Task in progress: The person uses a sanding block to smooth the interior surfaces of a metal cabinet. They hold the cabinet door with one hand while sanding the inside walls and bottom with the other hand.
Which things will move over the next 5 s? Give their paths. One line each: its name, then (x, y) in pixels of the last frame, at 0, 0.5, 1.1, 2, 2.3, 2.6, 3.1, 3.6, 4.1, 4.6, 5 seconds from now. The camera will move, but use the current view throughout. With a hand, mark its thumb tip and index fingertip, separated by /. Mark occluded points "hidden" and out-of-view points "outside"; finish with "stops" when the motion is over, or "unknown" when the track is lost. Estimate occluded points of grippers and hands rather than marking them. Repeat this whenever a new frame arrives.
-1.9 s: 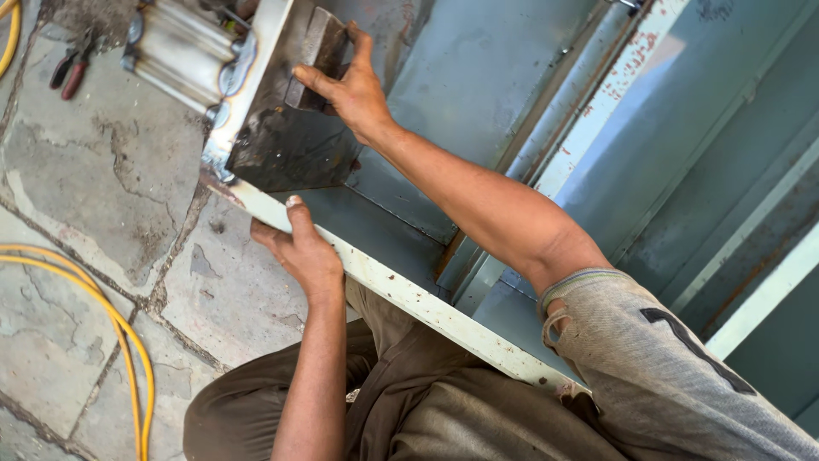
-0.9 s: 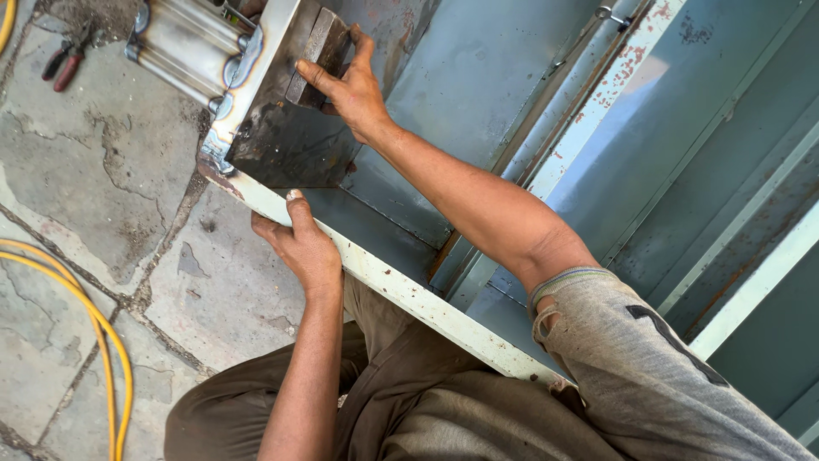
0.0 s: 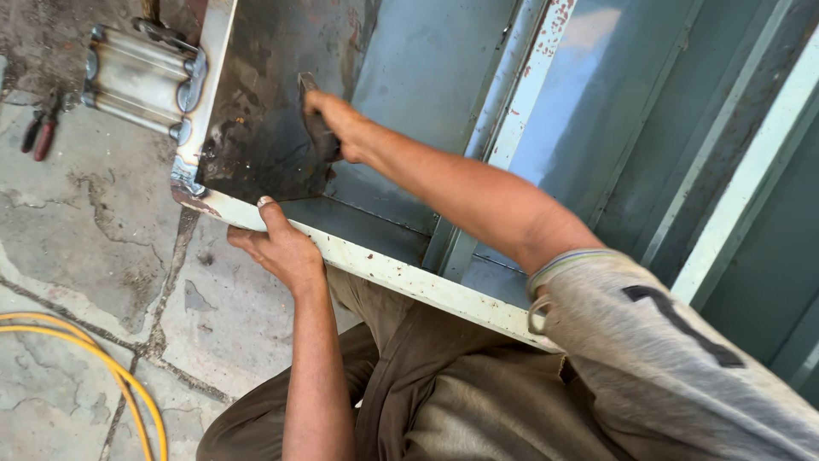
rectangular gray-brown block: (316, 118) (309, 101) (302, 103) (302, 104) (303, 103) (303, 103) (305, 100) (338, 107) (325, 107) (325, 113) (323, 114)
right hand: (298, 106)/(296, 118) (301, 98)/(301, 102) (291, 96)/(302, 95) (293, 98)/(301, 99) (294, 99)/(303, 101) (295, 98)/(302, 100) (293, 94)/(298, 98) (316, 101)/(331, 76) (309, 96)/(340, 81) (310, 104)/(340, 77) (305, 103)/(337, 76)

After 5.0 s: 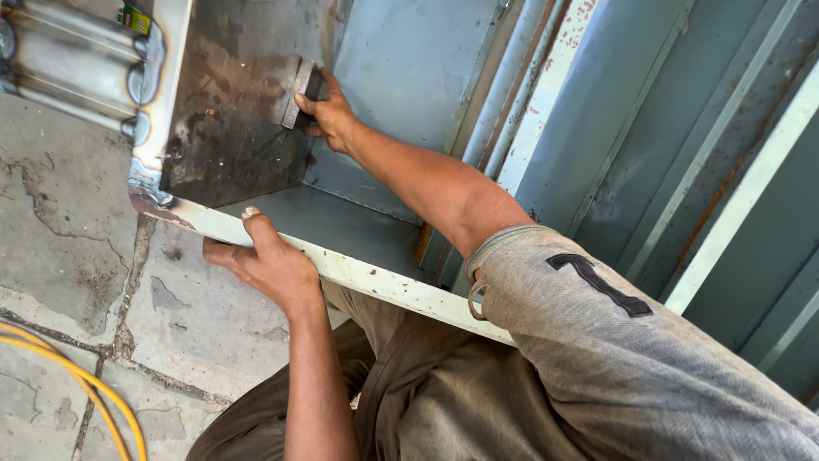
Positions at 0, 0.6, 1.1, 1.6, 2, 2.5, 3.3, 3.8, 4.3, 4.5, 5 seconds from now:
rectangular gray-brown block: (302, 96) (332, 100) (327, 105) (327, 102) (326, 105) (326, 108) (323, 112) (372, 122) (400, 206) (497, 447) hidden
left hand: (251, 211)/(225, 220) (251, 210)/(226, 217) (250, 214)/(222, 221) (249, 216)/(221, 224) (249, 216)/(216, 224) (250, 215)/(218, 224) (257, 213)/(216, 222) (250, 200)/(204, 225) (239, 203)/(203, 227) (292, 398)/(264, 327) unknown
right hand: (281, 85)/(316, 51) (305, 76)/(294, 84) (299, 120)/(321, 86) (297, 115)/(310, 94) (299, 116)/(313, 100) (299, 118)/(309, 103) (292, 127)/(307, 107) (374, 150)/(369, 111) (402, 249)/(427, 181) outside/(500, 394) unknown

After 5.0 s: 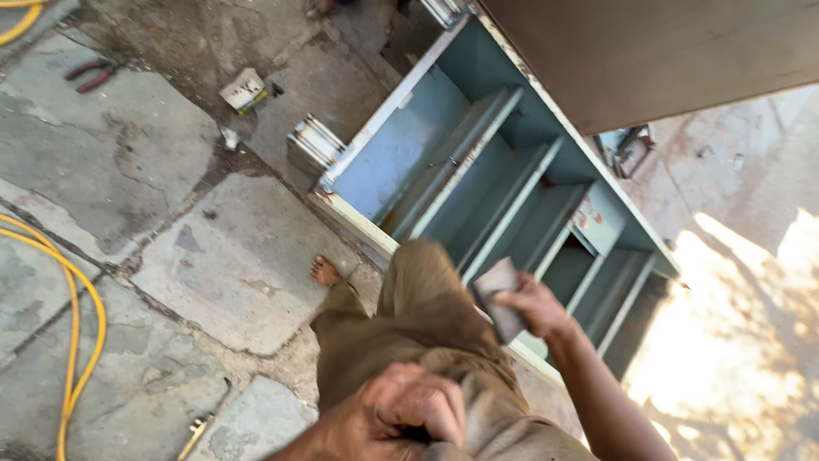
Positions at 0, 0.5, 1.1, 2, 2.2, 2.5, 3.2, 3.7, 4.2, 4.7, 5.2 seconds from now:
rectangular gray-brown block: (500, 300) (602, 294) (490, 122) (472, 91) (475, 81) (473, 72) (457, 34) (458, 33) (459, 38) (456, 41) (446, 40)
left hand: (435, 444)/(443, 441) outside (338, 273)/(324, 282) (398, 57)/(389, 56) (459, 30)/(441, 20) (469, 42)/(454, 31) (444, 54)/(431, 38) (440, 56)/(428, 38) (431, 59)/(418, 44) (423, 60)/(411, 44) (418, 62)/(406, 47)
right hand: (497, 296)/(490, 281) (622, 295)/(603, 265) (500, 89)/(474, 114) (486, 76)/(467, 77) (487, 73)/(472, 69) (483, 55)/(477, 65) (470, 20)/(455, 25) (469, 20)/(457, 27) (471, 25)/(459, 32) (465, 28)/(461, 39) (454, 28)/(447, 42)

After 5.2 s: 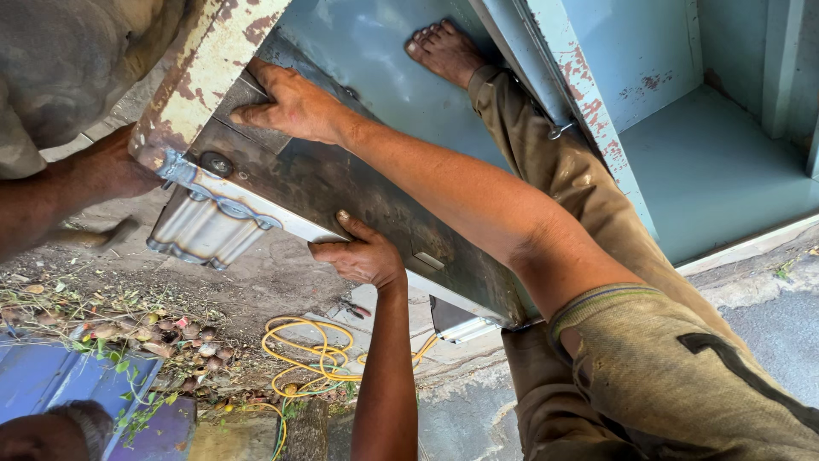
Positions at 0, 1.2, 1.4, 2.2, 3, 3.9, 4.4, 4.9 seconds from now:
rectangular gray-brown block: (253, 115) (259, 109) (260, 110) (267, 110) (280, 110) (307, 124) (326, 68) (285, 76)
right hand: (223, 118)/(239, 75) (228, 109)/(242, 62) (233, 112)/(240, 70) (240, 112)/(250, 43) (255, 112)/(265, 41) (301, 135)/(302, 98) (307, 76)/(323, 22) (268, 79)/(237, 61)

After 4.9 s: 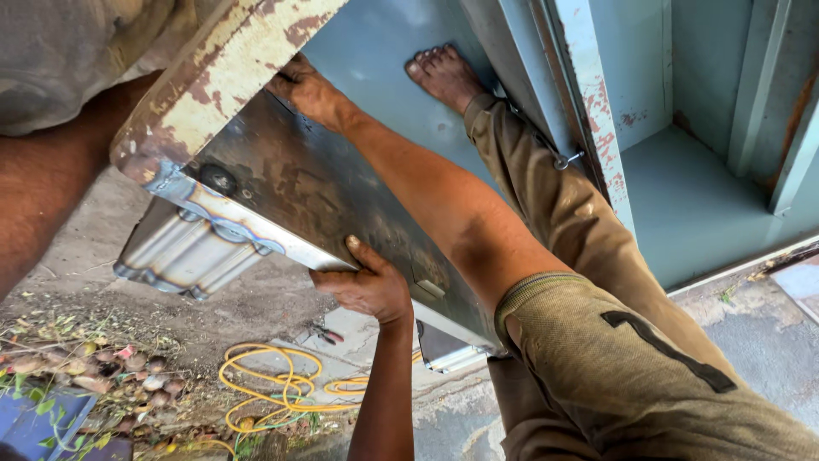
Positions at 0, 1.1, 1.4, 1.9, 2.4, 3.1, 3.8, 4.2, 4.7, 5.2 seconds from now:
rectangular gray-brown block: (284, 87) (305, 77) (292, 81) (292, 82) (283, 86) (280, 90) stops
right hand: (265, 88)/(231, 66) (285, 44)/(282, 39) (262, 46)/(267, 15) (248, 44)/(246, 14) (253, 63)/(256, 36) (245, 62)/(241, 26) (254, 67)/(251, 44) (250, 67)/(245, 27) (244, 71)/(245, 34) (242, 68)/(242, 40)

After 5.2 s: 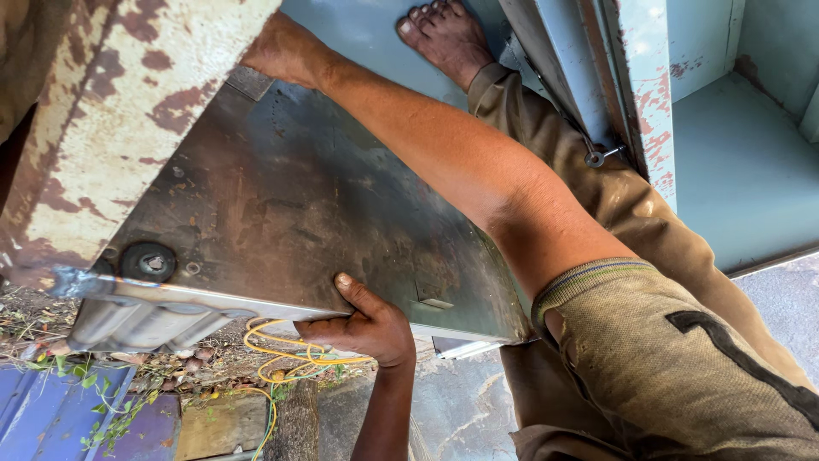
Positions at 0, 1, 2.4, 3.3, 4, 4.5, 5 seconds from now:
rectangular gray-brown block: (250, 82) (288, 113) (285, 209) (288, 207) (324, 157) (284, 173) (283, 168)
left hand: (342, 277)/(299, 298) (344, 261)/(301, 288) (344, 247)/(305, 274) (401, 260)/(372, 285) (395, 271)/(371, 295) stops
right hand: (192, 58)/(189, 16) (292, 138)/(301, 88) (292, 241)/(265, 166) (301, 238)/(274, 168) (311, 177)/(325, 97) (280, 192)/(278, 135) (278, 189)/(282, 121)

